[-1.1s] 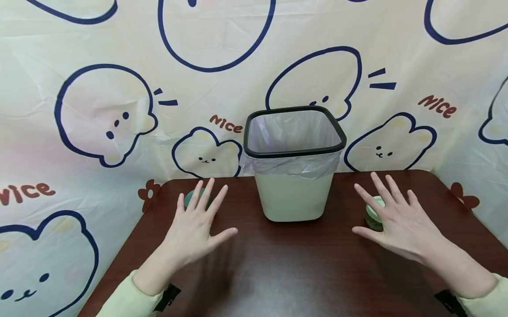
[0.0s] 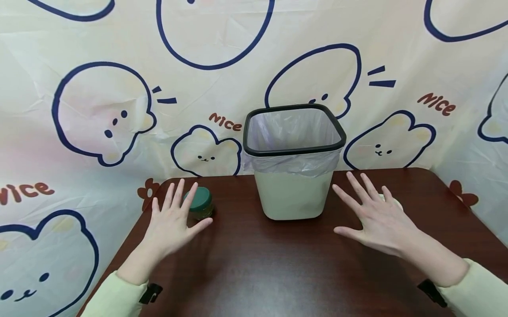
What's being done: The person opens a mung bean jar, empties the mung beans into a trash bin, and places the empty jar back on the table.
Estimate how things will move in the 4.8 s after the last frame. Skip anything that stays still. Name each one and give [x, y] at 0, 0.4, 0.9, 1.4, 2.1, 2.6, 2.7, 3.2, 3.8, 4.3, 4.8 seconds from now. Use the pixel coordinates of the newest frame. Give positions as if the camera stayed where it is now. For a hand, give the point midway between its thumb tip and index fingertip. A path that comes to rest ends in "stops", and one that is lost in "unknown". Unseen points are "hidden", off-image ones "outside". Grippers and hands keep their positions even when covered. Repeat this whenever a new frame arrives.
glass jar of mung beans: [202, 209] [202, 209] [202, 209] [202, 209] [202, 209] [201, 209] [201, 209] [201, 209] [200, 208] [210, 209] [222, 215]
dark green jar lid: [198, 198] [198, 198] [198, 198] [198, 198] [198, 198] [197, 198] [197, 198] [198, 198] [196, 198] [208, 197] [222, 202]
left hand: [199, 201] [188, 199] [183, 199] [184, 199] [187, 203] [191, 201] [192, 200] [193, 201] [192, 200] [204, 200] [217, 205]

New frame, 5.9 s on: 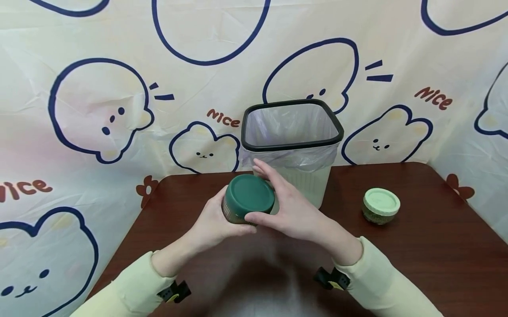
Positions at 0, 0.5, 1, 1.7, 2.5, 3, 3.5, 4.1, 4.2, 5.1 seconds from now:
glass jar of mung beans: [243, 206] [247, 206] [249, 206] [250, 208] stops
dark green jar lid: [249, 196] [255, 198] [257, 198] [259, 201] stops
left hand: [247, 206] [250, 206] [253, 207] [257, 210] [258, 207] [256, 209] [259, 214] [257, 210] stops
right hand: [245, 188] [247, 191] [249, 197] [256, 200] [250, 193] [251, 196] [252, 202] [245, 197] [247, 197] [248, 201]

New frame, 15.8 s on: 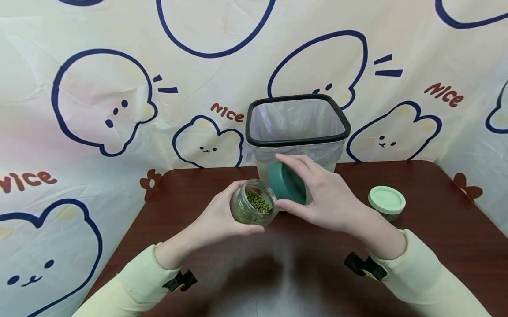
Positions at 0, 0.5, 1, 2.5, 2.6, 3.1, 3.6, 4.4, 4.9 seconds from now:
dark green jar lid: [287, 184] [314, 184] [321, 203] [323, 238] [323, 238] [322, 238] [321, 237] [325, 236] [325, 236]
right hand: [270, 181] [297, 180] [303, 200] [309, 239] [309, 239] [309, 241] [307, 237] [296, 202] [302, 155]

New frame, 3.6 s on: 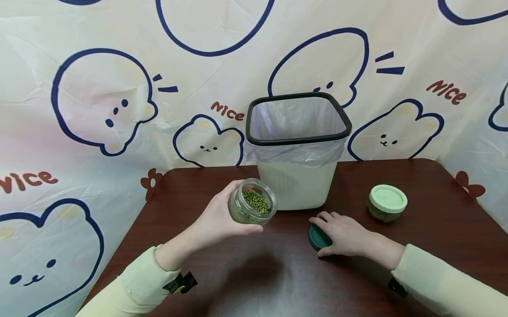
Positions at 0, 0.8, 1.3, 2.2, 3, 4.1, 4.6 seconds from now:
glass jar of mung beans: [252, 203] [249, 201] [246, 198] [230, 187] [217, 149] [226, 97] [241, 75]
left hand: [252, 204] [250, 203] [246, 200] [231, 186] [218, 148] [228, 96] [241, 73]
right hand: [307, 236] [297, 202] [302, 154] [298, 116] [297, 118] unknown

